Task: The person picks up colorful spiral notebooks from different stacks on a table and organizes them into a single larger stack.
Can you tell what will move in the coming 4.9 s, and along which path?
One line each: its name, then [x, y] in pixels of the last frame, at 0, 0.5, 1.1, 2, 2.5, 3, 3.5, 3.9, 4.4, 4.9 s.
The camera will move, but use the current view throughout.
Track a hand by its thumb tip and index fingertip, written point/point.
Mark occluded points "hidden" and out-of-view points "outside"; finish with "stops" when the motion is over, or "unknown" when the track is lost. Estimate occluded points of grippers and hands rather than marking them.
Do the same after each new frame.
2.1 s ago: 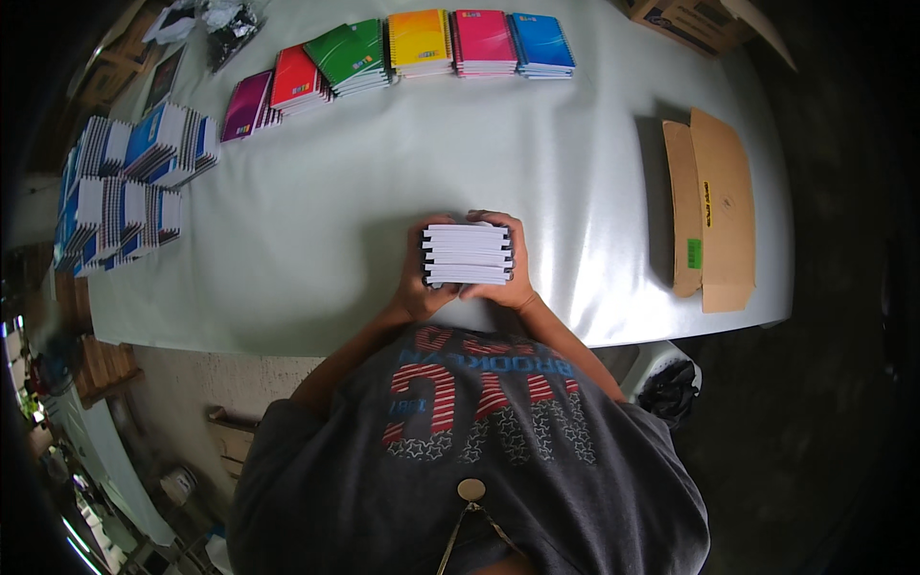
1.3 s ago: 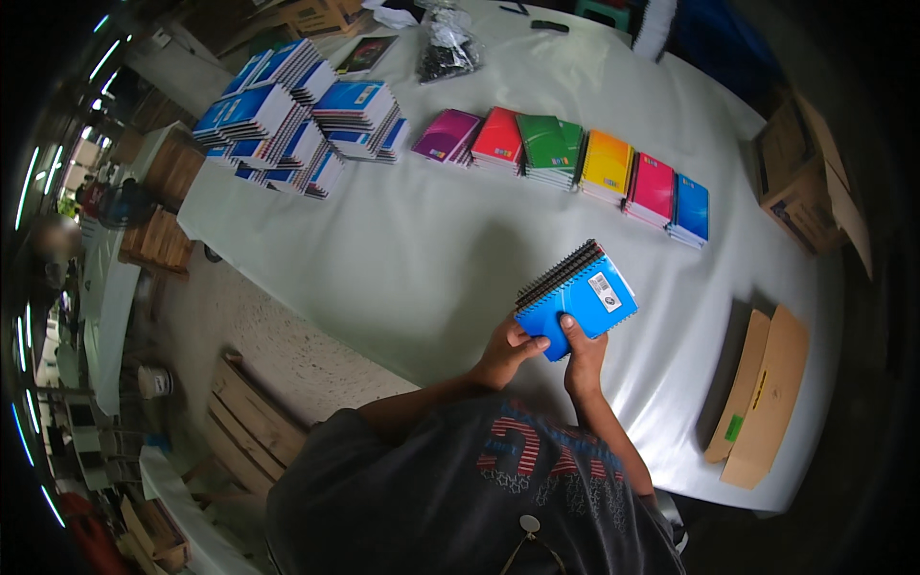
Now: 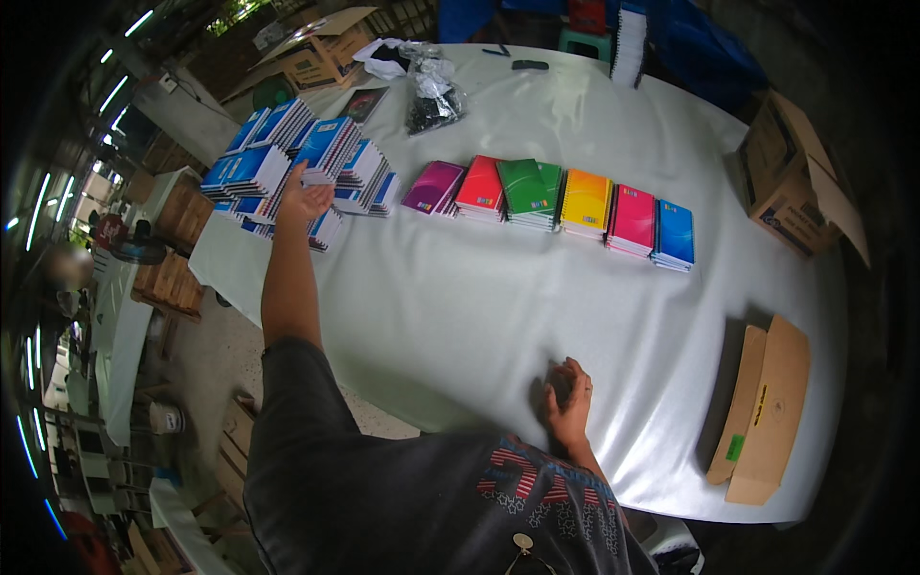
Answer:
purple spiral notebook: [433, 184] [430, 182] [597, 334] [619, 331] [616, 331] [621, 340] [610, 316] [628, 327] [619, 323] [615, 320]
green spiral notebook: [525, 185] [525, 185] [525, 185] [592, 370] [573, 354] [572, 346] [550, 390] [541, 381] stops
red spiral notebooks: [482, 184] [482, 184] [482, 184] [482, 184] [480, 174] [503, 168] [607, 354] [590, 348] [586, 356] [582, 352]
left hand: [306, 161]/[322, 182] [432, 211]/[433, 193] [555, 304]/[556, 286] [537, 244]/[546, 212] [491, 204]/[483, 180] [486, 178]/[479, 158] [596, 367]/[600, 336] [578, 336]/[560, 333] [585, 307]/[576, 284] [568, 190]/[566, 182]
right hand: [551, 390]/[570, 360] [549, 390]/[561, 363] [619, 357]/[608, 337] [610, 367]/[605, 351] [596, 360]/[596, 342] [599, 356]/[598, 338] [616, 356]/[604, 340] [617, 353]/[600, 341] [595, 361]/[596, 342] [606, 354]/[593, 338]

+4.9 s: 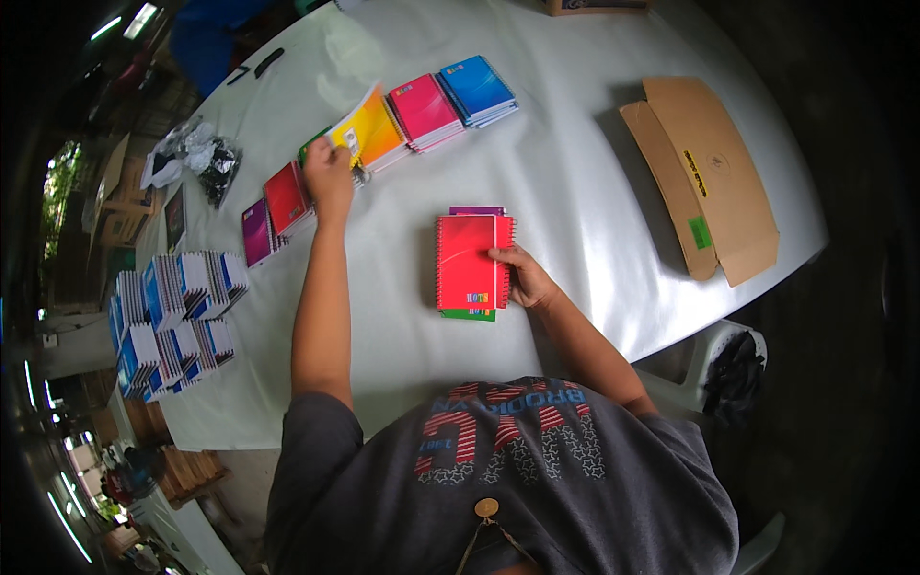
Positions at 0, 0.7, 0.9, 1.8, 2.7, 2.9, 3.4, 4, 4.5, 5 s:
green spiral notebook: [469, 315] [470, 310] [470, 313] [464, 292] [460, 297] [465, 301] [460, 303] hidden hidden hidden
red spiral notebooks: [471, 262] [458, 270] [454, 279] [459, 259] [469, 284] [471, 289] [465, 291] hidden hidden hidden
yellow spiral notebook: [359, 126] [492, 240] [488, 244] [499, 233] [511, 220] [510, 222] [507, 221] hidden hidden hidden
yellow-orange spiral notebook: [379, 135] [368, 122] [448, 162] [501, 336] [474, 226] [468, 233] [460, 236] hidden hidden hidden
pink spiral notebook: [423, 108] [423, 108] [423, 108] [423, 108] [423, 108] [423, 108] [411, 98] [469, 288] [487, 348] [491, 338]
assorted stack of spiral notebooks: hidden hidden hidden hidden hidden hidden hidden [465, 274] [487, 326] [487, 320]
left hand: [344, 141]/[339, 136] [390, 141]/[380, 125] [403, 174]/[402, 160] [493, 351]/[487, 304] [450, 228]/[437, 210] [450, 210]/[445, 182] [410, 121]/[405, 114] [460, 295]/[443, 245] [497, 347]/[471, 299] [499, 340]/[471, 291]
right hand: [493, 247]/[474, 240] [500, 247]/[479, 239] [508, 230]/[477, 234] [503, 238]/[483, 230] [497, 239]/[477, 227] [496, 241]/[478, 229] [493, 241]/[473, 231] [481, 305]/[471, 266] [483, 342]/[494, 294] [484, 343]/[499, 294]

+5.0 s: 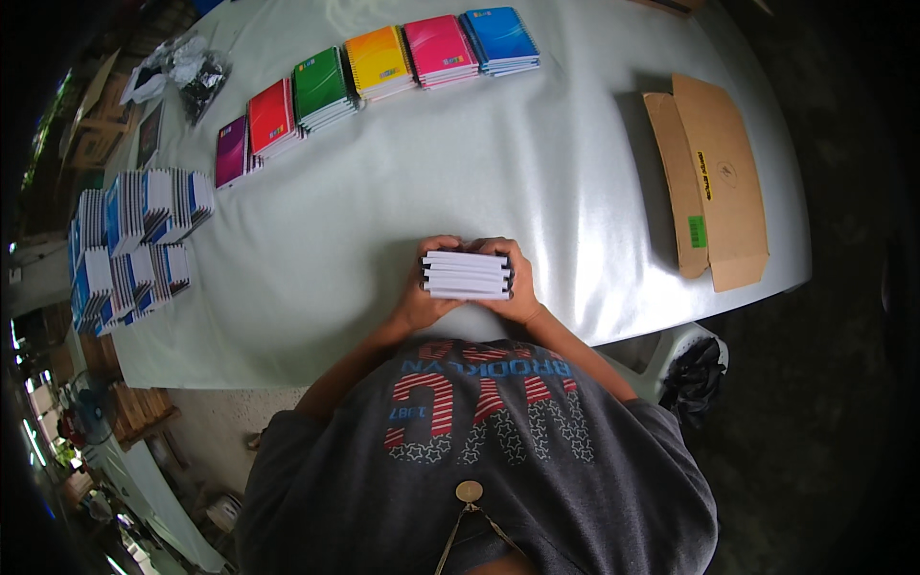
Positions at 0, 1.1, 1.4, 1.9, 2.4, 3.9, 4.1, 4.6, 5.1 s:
pink spiral notebook: [469, 295] [502, 200] [496, 200] hidden hidden hidden hidden hidden hidden
yellow-orange spiral notebook: [377, 57] [377, 57] [367, 53] [512, 205] [482, 258] [535, 195] [517, 159] [514, 191] [511, 228]
green spiral notebook: [319, 82] [319, 82] [319, 82] [319, 82] [319, 82] [330, 73] [543, 189] stops
blue spiral notebook: [500, 34] [500, 34] [500, 34] [500, 34] [500, 34] [500, 34] [500, 34] [507, 28] [506, 115]
assorted stack of spiral notebooks: [466, 275] hidden hidden hidden [476, 239] hidden hidden hidden hidden
left hand: [474, 298]/[453, 241] [436, 85]/[430, 49] [365, 93]/[358, 64] [484, 258]/[503, 233] [478, 260]/[468, 210] [350, 116]/[342, 94] [512, 238]/[515, 200] [517, 59]/[512, 29] [482, 158]/[471, 151]
right hand: [459, 299]/[483, 249] [518, 199]/[493, 188] [514, 195]/[488, 187] [508, 204]/[487, 187] [470, 267]/[492, 215] [538, 201]/[518, 187] [560, 201]/[518, 184] [537, 205]/[513, 184] [544, 201]/[521, 176]

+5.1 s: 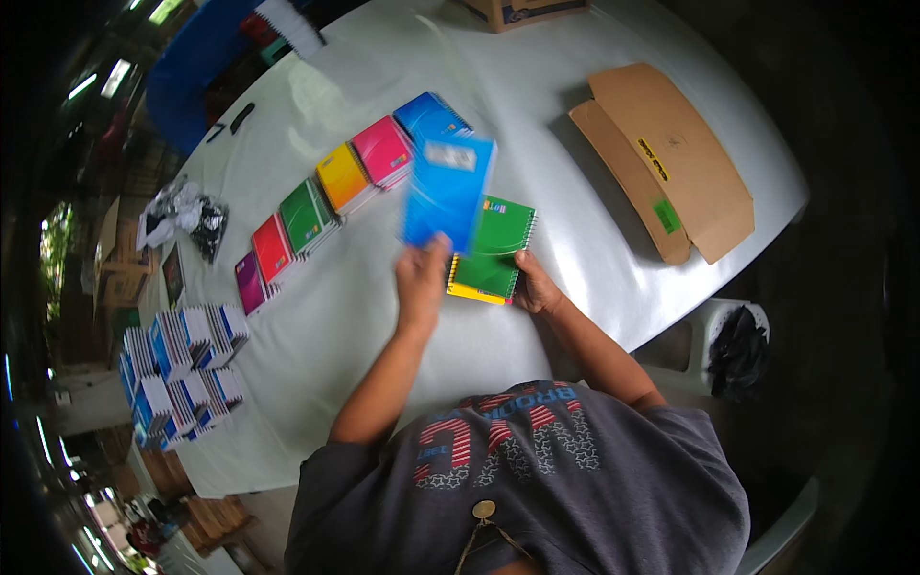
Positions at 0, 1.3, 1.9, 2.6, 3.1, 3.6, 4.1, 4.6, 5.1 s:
assorted stack of spiral notebooks: hidden [459, 323] [455, 323] [455, 324] [455, 322] [425, 307] [411, 331] [336, 318] [145, 331]
left hand: [443, 238]/[436, 234] [472, 350]/[446, 317] [469, 349]/[450, 321] [469, 349]/[451, 321] [468, 346]/[442, 316] [431, 352]/[420, 326] [418, 376]/[421, 355] [335, 342]/[351, 330] [135, 333]/[153, 331]
right hand: [511, 253]/[491, 237] [462, 354]/[462, 298] [457, 357]/[460, 297] [458, 358]/[460, 297] [458, 354]/[460, 298] [427, 306]/[426, 296] [406, 334]/[405, 315] [418, 294]/[424, 279] [473, 308]/[466, 285]

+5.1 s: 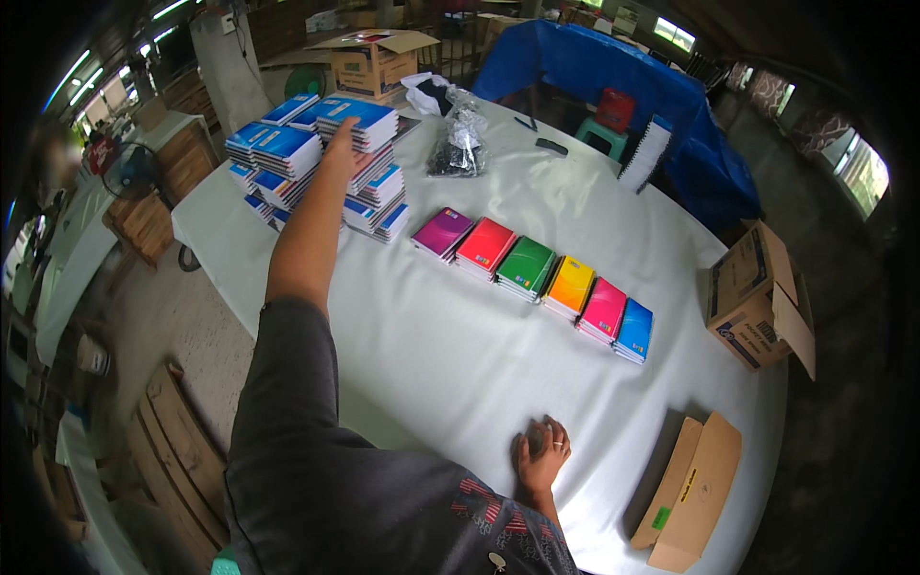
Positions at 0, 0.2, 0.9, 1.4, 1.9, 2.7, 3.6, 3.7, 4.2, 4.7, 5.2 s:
blue spiral notebooks: [634, 328] [634, 328] [634, 328] [634, 328] [637, 328] [582, 423] [564, 426] [582, 395] [572, 392] [567, 391] [565, 388]
pink spiral notebooks: [602, 308] [602, 308] [602, 308] [602, 308] [602, 308] [602, 308] [604, 403] [581, 421] [566, 418] stops
yellow spiral notebooks: [571, 283] [571, 283] [571, 283] [571, 283] [571, 283] [571, 283] [571, 283] [571, 283] [572, 281] [583, 260] [564, 261]
left hand: [359, 114]/[361, 133] [355, 117]/[358, 135] [457, 170]/[434, 179] [564, 355]/[572, 341] [590, 412]/[603, 402] [573, 400]/[577, 383] [574, 401]/[592, 404] [554, 428]/[569, 426] [557, 306]/[560, 287] [568, 264]/[568, 256] [555, 258]/[556, 254]
right hand: [523, 439]/[538, 424] [522, 439]/[537, 425] [527, 442]/[541, 427] [527, 457]/[542, 444] [645, 350]/[651, 353] [583, 429]/[577, 420] [597, 426]/[581, 407] [590, 425]/[577, 407] [579, 423]/[575, 408] stops

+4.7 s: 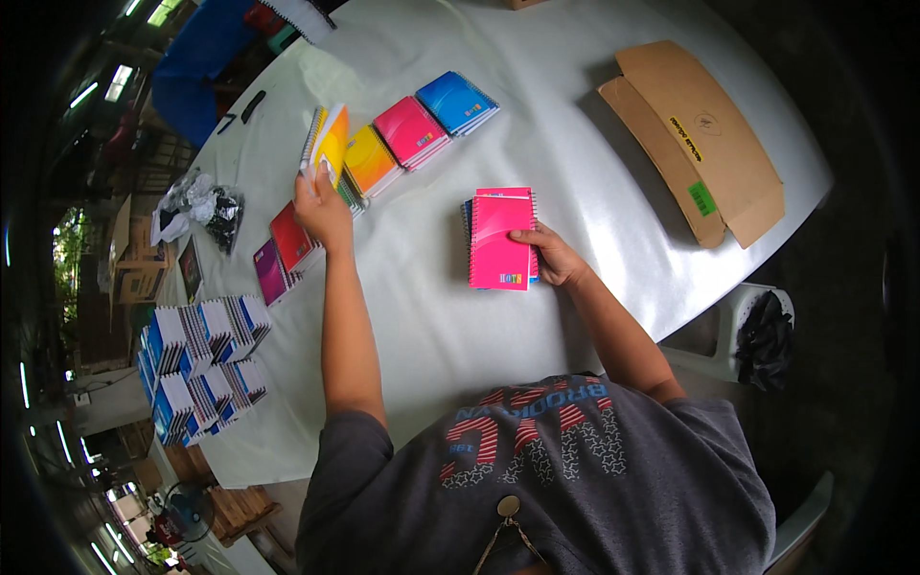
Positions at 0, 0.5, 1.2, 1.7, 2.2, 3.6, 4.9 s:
blue spiral notebooks: [467, 226] [462, 226] [474, 229] [465, 215] [476, 200] hidden hidden
pink spiral notebooks: [503, 240] [498, 241] [509, 230] [475, 250] hidden hidden hidden
yellow spiral notebooks: [328, 145] [323, 167] [457, 191] [509, 233] [523, 194] hidden hidden
green spiral notebook: [321, 199] [321, 199] [321, 199] [315, 199] [513, 247] [485, 296] [482, 254]
left hand: [323, 167]/[318, 161] [313, 179]/[315, 172] [430, 212]/[431, 201] [323, 223]/[304, 207] [495, 261]/[490, 238] [495, 300]/[460, 251] [314, 249]/[301, 236]
right hand: [513, 231]/[498, 217] [509, 230]/[493, 218] [544, 198]/[504, 207] [531, 216]/[502, 216] [520, 224]/[506, 218] [487, 313]/[482, 240] [493, 246]/[478, 241]

